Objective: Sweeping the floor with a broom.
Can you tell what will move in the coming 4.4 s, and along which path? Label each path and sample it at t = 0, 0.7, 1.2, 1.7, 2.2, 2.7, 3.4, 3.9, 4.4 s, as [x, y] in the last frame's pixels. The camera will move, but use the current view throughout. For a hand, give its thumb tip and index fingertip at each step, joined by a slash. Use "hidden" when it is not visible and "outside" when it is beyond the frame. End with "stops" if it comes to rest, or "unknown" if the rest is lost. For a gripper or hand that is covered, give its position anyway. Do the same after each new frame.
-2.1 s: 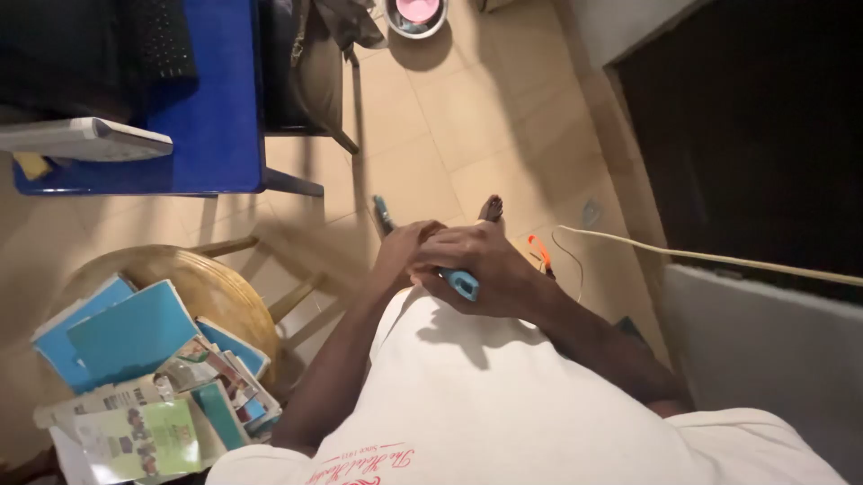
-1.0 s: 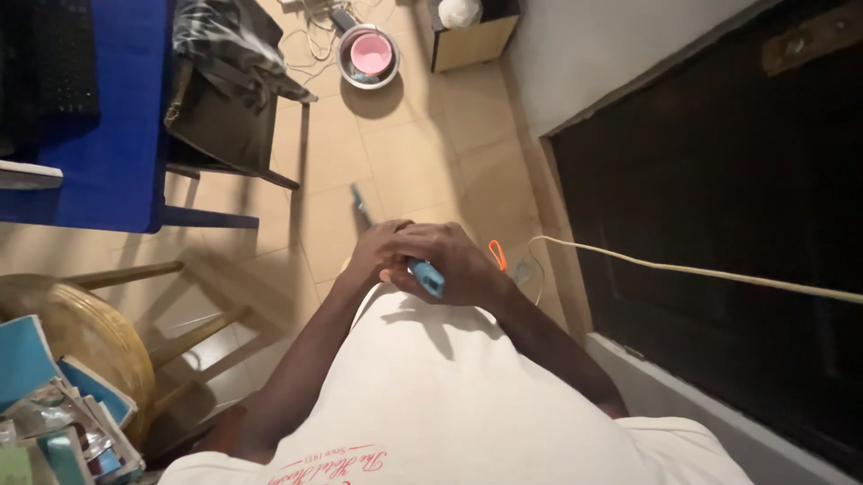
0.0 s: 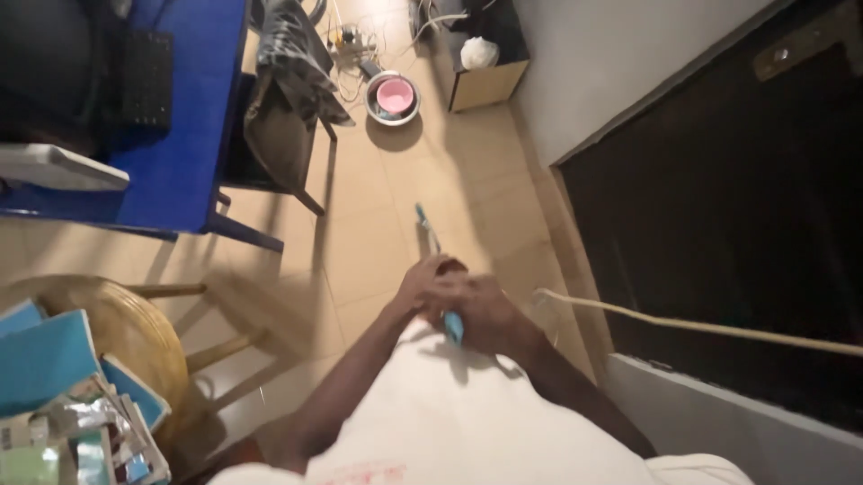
broom with blue handle tip and teal head: [453, 323] [410, 333] [461, 355] [471, 386] [466, 388] [465, 389] [449, 402] [436, 403] [449, 407]
left hand: [461, 284]/[459, 270] [397, 326]/[392, 317] [462, 323]/[469, 306] [458, 346]/[459, 328] [455, 346]/[456, 334] [469, 346]/[471, 328] [452, 348]/[454, 337] [435, 373]/[441, 353] [442, 375]/[445, 353]
right hand: [426, 314]/[417, 301] [368, 355]/[361, 340] [433, 356]/[429, 341] [432, 396]/[426, 380] [433, 402]/[424, 389] [437, 403]/[431, 383] [420, 417]/[411, 406] [391, 429]/[386, 414] [414, 425]/[412, 421]

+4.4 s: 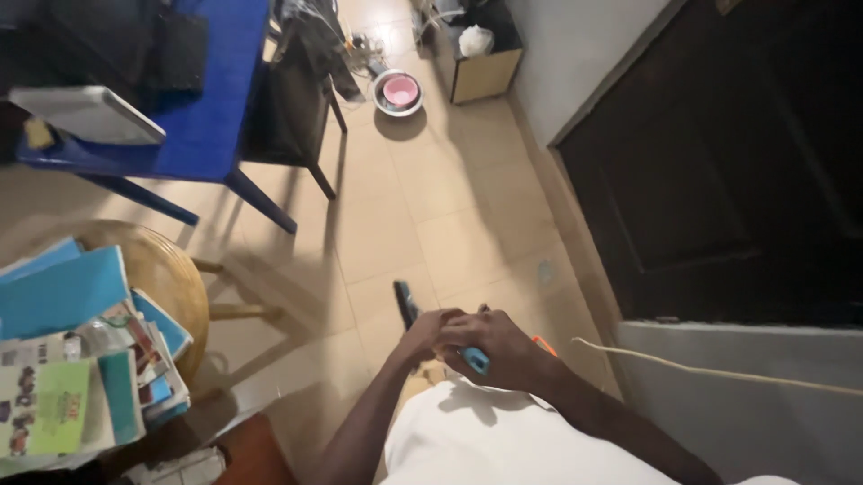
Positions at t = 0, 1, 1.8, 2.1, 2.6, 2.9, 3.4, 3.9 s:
broom with blue handle tip and teal head: [473, 357] [476, 374] [491, 383] [484, 387] [438, 403] [434, 397] [435, 386] [422, 394]
left hand: [464, 336]/[467, 319] [477, 372]/[484, 351] [494, 370]/[493, 357] [477, 385]/[470, 376] [450, 380]/[449, 356] [444, 380]/[442, 363] [433, 376]/[436, 366] [436, 382]/[435, 363]
right hand: [444, 355]/[442, 351] [454, 380]/[449, 366] [466, 403]/[457, 381] [449, 415]/[448, 401] [398, 422]/[394, 398] [386, 414]/[379, 393] [380, 409]/[381, 390] [372, 418]/[368, 391]

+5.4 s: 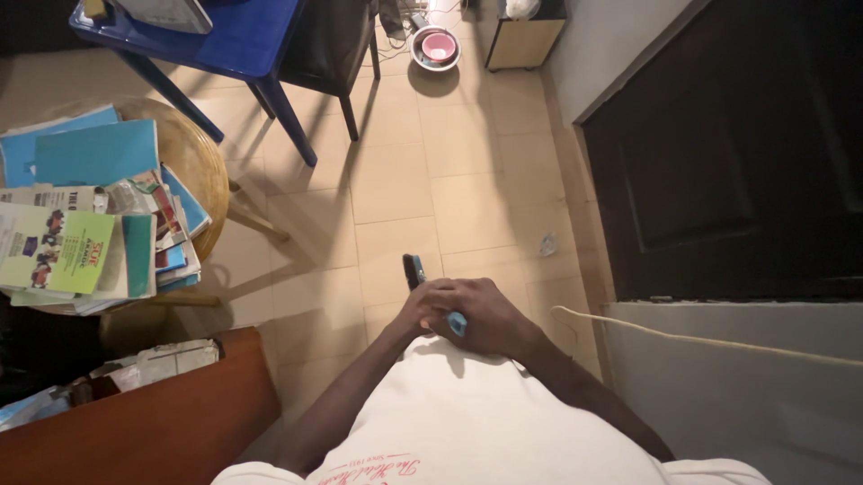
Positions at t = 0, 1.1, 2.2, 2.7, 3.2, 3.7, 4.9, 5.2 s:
broom with blue handle tip and teal head: [456, 322] [468, 319] [471, 338] [468, 347] [481, 326] [474, 338] [423, 378] [431, 368]
left hand: [460, 309]/[465, 295] [460, 327]/[468, 310] [458, 330]/[462, 313] [461, 316]/[470, 299] [452, 304]/[452, 290] [454, 310]/[457, 287] [442, 340]/[452, 324] [437, 347]/[447, 336]
right hand: [424, 325]/[421, 306] [433, 320]/[430, 303] [438, 335]/[435, 318] [438, 332]/[434, 320] [442, 316]/[441, 305] [429, 325]/[427, 307] [392, 354]/[388, 331] [401, 342]/[398, 331]

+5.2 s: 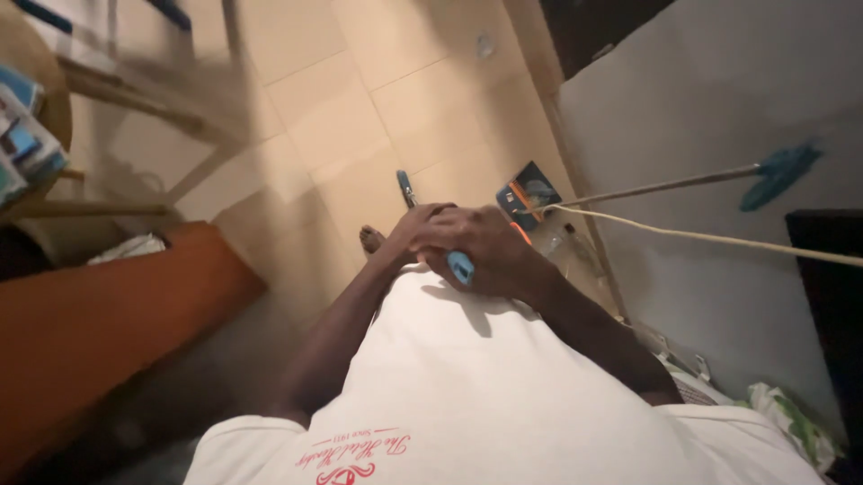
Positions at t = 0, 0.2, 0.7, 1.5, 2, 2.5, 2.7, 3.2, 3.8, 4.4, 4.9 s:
broom with blue handle tip and teal head: [458, 264] [450, 271] [459, 280] [483, 284] [483, 265] [431, 291] [424, 297] [432, 277] [426, 268] [426, 292] [422, 274]
left hand: [454, 237]/[460, 222] [452, 234]/[462, 219] [451, 250]/[453, 229] [480, 249]/[486, 232] [461, 256]/[461, 244] [433, 245]/[441, 235] [431, 260]/[437, 237] [431, 261]/[438, 242] [445, 264]/[452, 254] [438, 276]/[444, 266] [446, 258]/[459, 246]
right hand: [424, 255]/[416, 243] [417, 262]/[413, 251] [424, 274]/[415, 260] [463, 283]/[453, 269] [452, 287]/[444, 268] [393, 292]/[385, 278] [379, 289]/[375, 273] [402, 280]/[395, 256] [439, 278]/[437, 262] [435, 297]/[439, 287] [419, 273]/[428, 253]

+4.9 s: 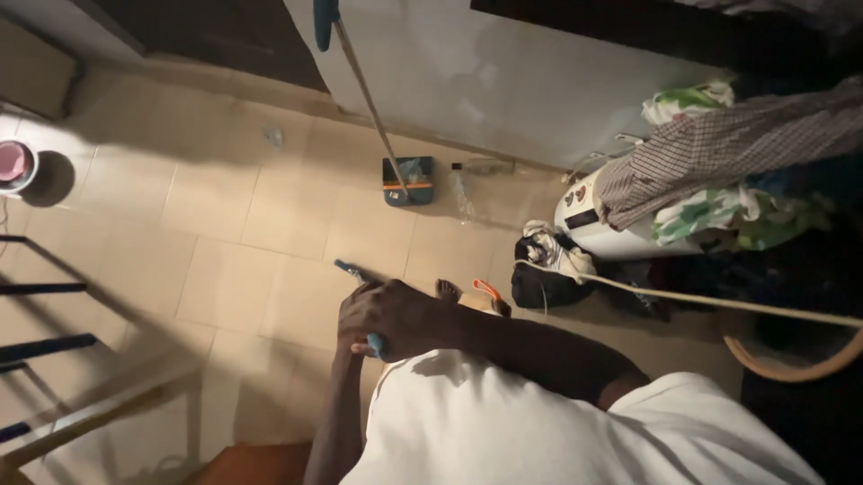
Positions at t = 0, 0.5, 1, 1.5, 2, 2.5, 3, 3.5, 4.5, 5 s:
broom with blue handle tip and teal head: [375, 344] [378, 377] [392, 372] [446, 345] [476, 361] [434, 376] [366, 406] [339, 423] [336, 340] [336, 333]
left hand: [387, 310]/[386, 292] [373, 308]/[380, 299] [385, 346]/[379, 322] [442, 301]/[446, 287] [435, 336]/[427, 322] [421, 332]/[417, 310] [359, 374]/[346, 359] [335, 387]/[332, 372] [337, 321]/[330, 311] [342, 290]/[328, 276]
right hand: [356, 355]/[347, 338] [358, 385]/[348, 367] [372, 395]/[358, 380] [440, 367]/[426, 354] [468, 393]/[456, 387] [419, 402]/[400, 400] [330, 458]/[306, 460] [296, 483]/[277, 467] [293, 385]/[294, 375] [303, 354]/[285, 356]

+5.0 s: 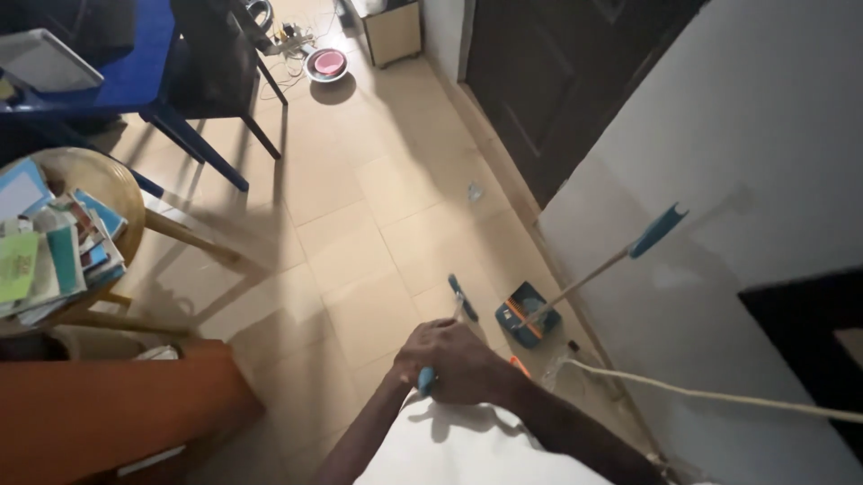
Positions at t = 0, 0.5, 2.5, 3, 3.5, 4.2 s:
broom with blue handle tip and teal head: [426, 379] [466, 353] [512, 280] [511, 285] [510, 287] [450, 272]
right hand: [413, 378]/[402, 365] [440, 355]/[434, 346] [481, 343]/[462, 344] unknown

